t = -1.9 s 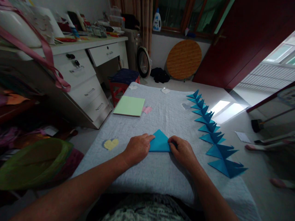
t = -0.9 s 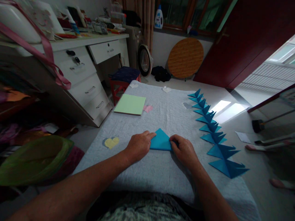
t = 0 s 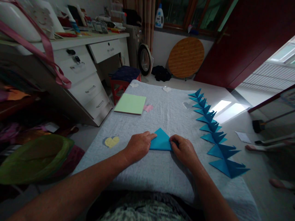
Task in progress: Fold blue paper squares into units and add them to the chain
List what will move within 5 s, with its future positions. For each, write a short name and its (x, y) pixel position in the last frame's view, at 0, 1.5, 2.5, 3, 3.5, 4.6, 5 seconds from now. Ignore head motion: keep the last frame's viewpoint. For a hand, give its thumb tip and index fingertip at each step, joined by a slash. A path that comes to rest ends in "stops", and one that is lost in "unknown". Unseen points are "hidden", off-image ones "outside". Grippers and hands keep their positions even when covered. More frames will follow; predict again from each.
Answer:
left hand: (149, 141)/(156, 136) (149, 143)/(157, 142) (149, 143)/(156, 137) (150, 142)/(156, 137) (150, 141)/(156, 136) (154, 142)/(157, 139) (156, 149)/(158, 138)
right hand: (172, 143)/(169, 143) (173, 143)/(170, 143) (173, 143)/(170, 143) (173, 143)/(170, 143) (173, 143)/(170, 143) (174, 142)/(170, 143) (163, 153)/(156, 149)

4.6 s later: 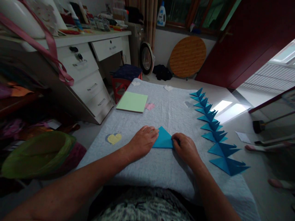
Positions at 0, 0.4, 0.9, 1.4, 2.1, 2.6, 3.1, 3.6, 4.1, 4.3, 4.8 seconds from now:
blue paper square: (161, 140) (162, 138) (160, 140) (161, 140) (161, 141) (161, 140) (160, 135) (155, 130) (155, 142) (156, 144) (161, 140)
left hand: (155, 140)/(158, 137) (157, 147)/(159, 136) (140, 141)/(148, 133) (140, 154)/(147, 148) (134, 156)/(140, 150) (146, 150)/(146, 136) (146, 145)/(150, 141) (148, 140)/(150, 142) (147, 151)/(150, 155) (147, 155)/(151, 157) (152, 147)/(157, 146)
right hand: (175, 140)/(171, 141) (164, 150)/(157, 147) (155, 165)/(153, 149) (154, 165)/(154, 148) (184, 164)/(183, 152) (171, 145)/(173, 131) (175, 139)/(171, 140) (171, 143)/(164, 139) (169, 154)/(160, 148) (168, 156)/(160, 151) (172, 149)/(166, 149)

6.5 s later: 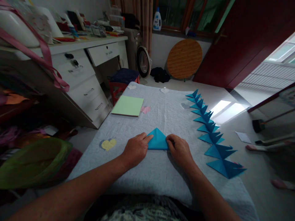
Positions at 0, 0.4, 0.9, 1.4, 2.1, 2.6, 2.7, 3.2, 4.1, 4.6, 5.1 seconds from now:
left hand: (145, 143)/(153, 136) (145, 142)/(152, 136) (146, 142)/(152, 136) (146, 142)/(152, 136) (150, 143)/(157, 138) (149, 143)/(157, 137) (149, 143)/(157, 137) (153, 144)/(158, 138) (155, 154)/(158, 148) (155, 166)/(157, 155) (134, 166)/(138, 150)
right hand: (169, 141)/(166, 142) (169, 141)/(166, 142) (169, 141)/(166, 142) (169, 140)/(166, 141) (169, 140)/(165, 142) (169, 140)/(166, 142) (168, 140)/(166, 141) (169, 140)/(166, 141) (154, 140)/(153, 133) (153, 148)/(149, 140) (148, 158)/(144, 144)

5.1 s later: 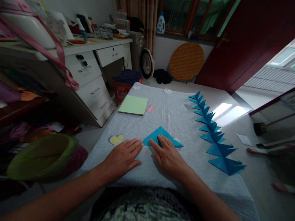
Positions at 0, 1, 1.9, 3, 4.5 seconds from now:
left hand: (140, 161)/(143, 147) (137, 156)/(140, 147) (148, 146)/(148, 134) (145, 142)/(153, 141) (152, 149)/(155, 149)
right hand: (154, 154)/(149, 141) (179, 162)/(179, 148) (172, 142)/(169, 136) (172, 144)/(164, 140) (170, 151)/(164, 145)

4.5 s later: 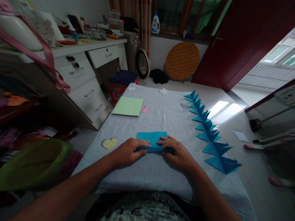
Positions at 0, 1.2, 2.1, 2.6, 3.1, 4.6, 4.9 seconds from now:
left hand: (146, 152)/(150, 151) (140, 141)/(146, 137) (140, 141)/(145, 137) (141, 141)/(143, 136) (140, 140)/(142, 136) (138, 140)/(141, 137) (143, 142)/(147, 139)
right hand: (166, 152)/(159, 146) (165, 141)/(163, 140) stops

